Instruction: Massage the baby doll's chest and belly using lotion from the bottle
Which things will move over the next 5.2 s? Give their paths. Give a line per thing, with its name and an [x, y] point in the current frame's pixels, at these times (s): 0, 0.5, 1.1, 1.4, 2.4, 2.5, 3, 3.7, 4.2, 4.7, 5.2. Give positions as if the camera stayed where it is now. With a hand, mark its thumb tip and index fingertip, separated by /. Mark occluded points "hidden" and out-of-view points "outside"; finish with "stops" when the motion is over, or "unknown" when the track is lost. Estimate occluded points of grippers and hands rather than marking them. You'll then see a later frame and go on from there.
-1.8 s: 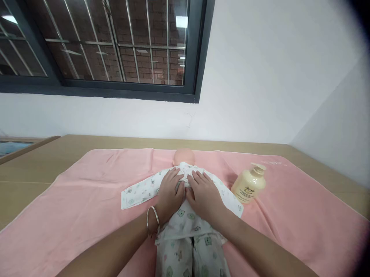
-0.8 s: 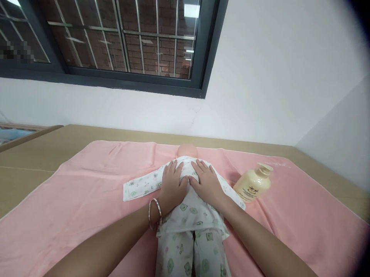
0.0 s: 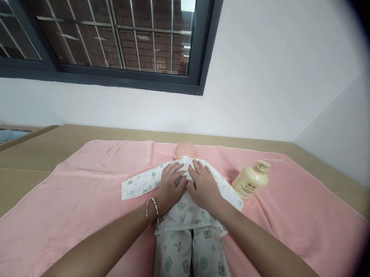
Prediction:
left hand: [183, 175]/[188, 174] [181, 175]/[186, 172] [180, 175]/[182, 168] [179, 176]/[183, 168] [178, 176]/[181, 163] [179, 176]/[180, 162] [180, 175]/[183, 165] [182, 176]/[184, 168] [181, 175]/[186, 169] [181, 174]/[181, 163] [181, 174]/[182, 164]
right hand: [190, 179]/[188, 165] [190, 178]/[189, 163] [190, 179]/[190, 163] [189, 179]/[190, 164] [187, 183]/[191, 172] [187, 183]/[191, 172] [187, 181]/[189, 163] [185, 187]/[184, 171] [188, 181]/[185, 170] [190, 174]/[190, 161] [190, 174]/[190, 161]

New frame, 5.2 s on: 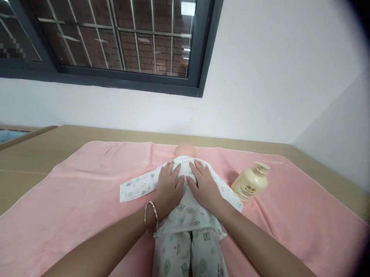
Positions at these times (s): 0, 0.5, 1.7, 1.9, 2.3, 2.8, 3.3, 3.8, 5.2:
left hand: [181, 176]/[182, 166] [179, 175]/[178, 163] [180, 178]/[182, 169] [183, 176]/[179, 163] [183, 178]/[176, 160] [181, 175]/[180, 164] [179, 175]/[179, 163] [227, 147]/[236, 153] [176, 156]/[196, 160]
right hand: [189, 176]/[190, 163] [189, 176]/[187, 164] [187, 179]/[190, 165] [187, 176]/[191, 162] [189, 181]/[185, 168] [189, 181]/[185, 169] [194, 173]/[189, 161] [279, 167]/[260, 155] [167, 234]/[182, 199]

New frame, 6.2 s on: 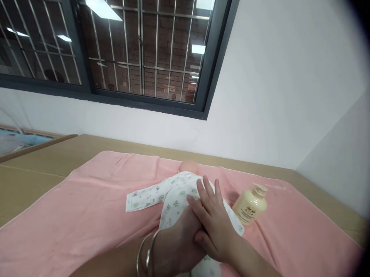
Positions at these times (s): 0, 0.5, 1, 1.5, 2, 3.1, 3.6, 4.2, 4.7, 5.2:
left hand: [211, 194]/[223, 191] [186, 175]/[188, 171] [183, 182]/[187, 177] [187, 189]/[191, 182] [187, 190]/[190, 183] [186, 190]/[187, 181] [185, 190]/[187, 180] [185, 190]/[187, 180] [185, 190]/[187, 180] [185, 192]/[189, 183]
right hand: [194, 235]/[188, 198] [188, 197]/[183, 185] [189, 191]/[186, 181] [193, 193]/[197, 181] [192, 191]/[194, 179] stops

